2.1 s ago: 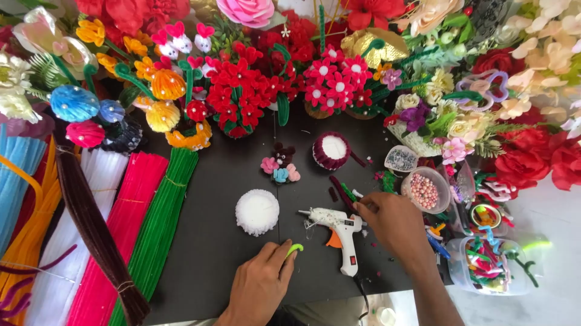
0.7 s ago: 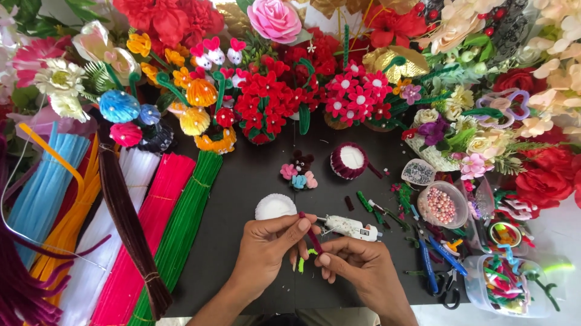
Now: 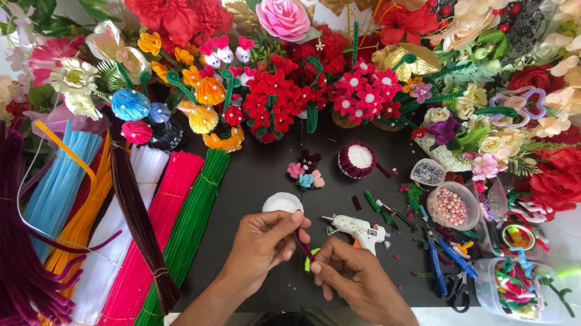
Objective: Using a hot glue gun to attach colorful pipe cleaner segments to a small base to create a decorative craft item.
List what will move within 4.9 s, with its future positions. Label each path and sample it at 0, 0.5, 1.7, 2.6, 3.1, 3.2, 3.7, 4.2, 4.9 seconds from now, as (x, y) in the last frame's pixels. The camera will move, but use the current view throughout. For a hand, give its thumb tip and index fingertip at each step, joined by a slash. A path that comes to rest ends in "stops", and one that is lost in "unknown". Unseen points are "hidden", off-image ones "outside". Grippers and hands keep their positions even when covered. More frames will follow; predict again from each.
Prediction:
maroon pipe cleaner segment: (304, 246) (293, 253) (267, 242) stops
green pipe cleaner segment: (372, 201) (372, 201) (371, 198) (302, 251) (299, 257) (295, 256) (270, 262) (276, 259) (260, 249)
left hand: (300, 213)/(310, 227) (273, 207)/(283, 216) (262, 245)/(258, 232) (306, 252)/(310, 248) (296, 245)/(306, 248) (292, 244)/(301, 251) (257, 234)/(268, 247) (258, 249)/(256, 254) (288, 252)/(289, 252)
right hand: (312, 263)/(313, 272) (306, 274)/(310, 283) (376, 209)/(378, 208) (313, 262)/(312, 259) (302, 264)/(299, 272) (300, 265)/(300, 274) (281, 281)/(283, 289) (293, 270)/(293, 264) (362, 203)/(365, 211)

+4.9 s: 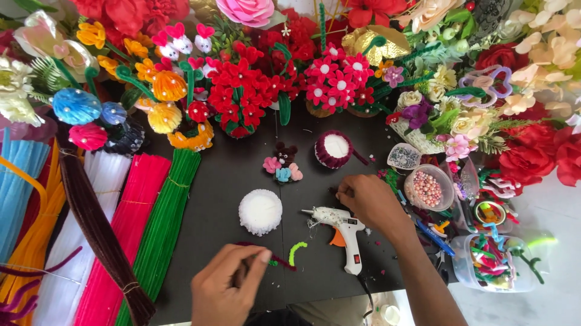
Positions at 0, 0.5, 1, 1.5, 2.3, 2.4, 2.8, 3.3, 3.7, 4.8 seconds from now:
short dark brown pipe cleaner piece: (334, 191) (305, 248) (292, 257) (289, 264) (286, 255) hidden hidden hidden hidden hidden
short dark green pipe cleaner piece: (367, 206) (367, 206) (367, 206) (367, 206) (367, 206) (367, 206) (366, 206) (319, 264) (300, 264) (286, 259)
left hand: (266, 254)/(267, 254) (301, 251)/(304, 246) (291, 263)/(292, 258) (280, 272)/(275, 277) (261, 265)/(277, 255) (265, 262)/(276, 247) (279, 266)/(280, 249) (314, 279)/(311, 242) (292, 269)/(288, 270) (277, 267)/(282, 249)
right hand: (340, 194)/(344, 201) (303, 255)/(306, 256) (303, 263)/(297, 253) (298, 273)/(292, 269) (351, 242)/(337, 227) (371, 215)/(371, 212) (371, 213)/(373, 211) (337, 274)/(328, 270) (307, 272)/(300, 265) (372, 201)/(370, 195)

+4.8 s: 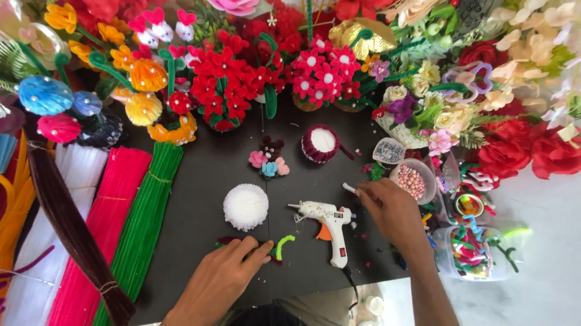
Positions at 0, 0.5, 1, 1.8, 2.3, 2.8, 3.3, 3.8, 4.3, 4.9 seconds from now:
maroon pipe cleaner segment: (227, 240) (227, 240) (227, 240) (227, 240) (227, 240) (227, 240) (227, 240) (227, 240) (227, 240) (248, 251)
lime green pipe cleaner segment: (282, 244) (282, 244) (282, 244) (282, 244) (282, 244) (282, 244) (280, 251) (285, 246) (283, 250) (297, 242)
white pipe cleaner segment: (350, 188) (351, 179) (289, 253) (266, 273) (269, 268) stops
short dark brown pipe cleaner piece: hidden hidden hidden (259, 242) (259, 242) (259, 242) (264, 239) (268, 236) stops
left hand: (264, 261)/(269, 243) (276, 259)/(273, 246) (281, 259)/(286, 252) (249, 268)/(246, 281) (252, 273)/(253, 263) (251, 250)/(260, 238) (255, 247)/(258, 240) (264, 247)/(265, 232) (271, 260)/(275, 255) (238, 251)/(240, 237)
right hand: (359, 194)/(357, 187) (356, 187)/(356, 184) (295, 259)/(292, 247) (282, 281)/(281, 283) (285, 262)/(281, 249) (295, 247)/(283, 228) (283, 240)/(281, 242) (295, 246)/(299, 243) (293, 257)/(287, 249) (266, 268)/(270, 255)

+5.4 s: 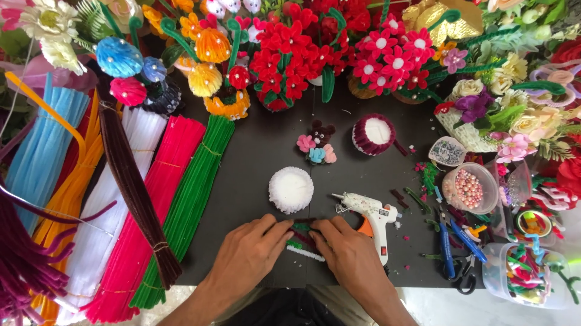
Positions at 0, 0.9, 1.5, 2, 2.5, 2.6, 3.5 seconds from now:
maroon pipe cleaner segment: (303, 238) (288, 221) stops
thin brown pipe cleaner scrap: (398, 196) (398, 196) (398, 196) (403, 189) (379, 206) (374, 210) (315, 251)
left hand: (288, 235)/(291, 223) (308, 235)/(304, 234) (316, 235)/(314, 226) (371, 240)/(370, 233) (361, 236)/(359, 233) (347, 236)/(347, 249) (312, 246)/(308, 267)
right hand: (314, 234)/(314, 229) (319, 234)/(320, 232) (361, 243)/(379, 233) (406, 196)/(405, 187) (393, 221)/(386, 222) (358, 254)/(360, 247) (318, 298)/(312, 250)

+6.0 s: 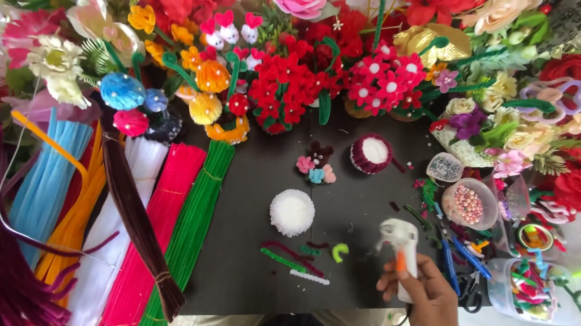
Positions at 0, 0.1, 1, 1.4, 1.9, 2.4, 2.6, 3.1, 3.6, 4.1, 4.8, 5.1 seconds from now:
white hot glue gun: (402, 241) (413, 240) (445, 244) (445, 267) (509, 286) (481, 260) (459, 244) (427, 222) (441, 221) (406, 242) (365, 234) (362, 230)
round white pipe cleaner base: (292, 213) (292, 213) (292, 213) (292, 213) (292, 213) (292, 213) (292, 213) (303, 203) (331, 184) (328, 180) (328, 190) (327, 188)
right hand: (397, 269)/(395, 254) (404, 270)/(403, 251) (433, 262)/(413, 246) (433, 289)/(411, 269) (491, 315)/(471, 289) (468, 277)/(457, 271) (446, 254)/(422, 255) (417, 233)/(393, 235) (429, 230)/(418, 208) (391, 248)/(385, 232) (350, 241)/(357, 244) (349, 239)/(354, 237)

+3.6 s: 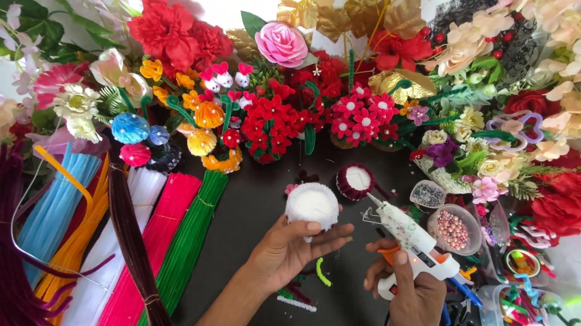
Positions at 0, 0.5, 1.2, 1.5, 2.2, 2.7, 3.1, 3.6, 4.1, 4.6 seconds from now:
white hot glue gun: (413, 241) (383, 262) (343, 254) stops
left hand: (318, 223)/(324, 201) (297, 183)/(322, 181) (300, 179)/(325, 191) stops
right hand: (402, 249)/(394, 230) (369, 268)/(365, 254) (328, 261)/(337, 264) (328, 259)/(334, 259) (330, 259)/(338, 252) (329, 261)/(339, 261) (330, 262)/(342, 264) (330, 264)/(344, 264) stops

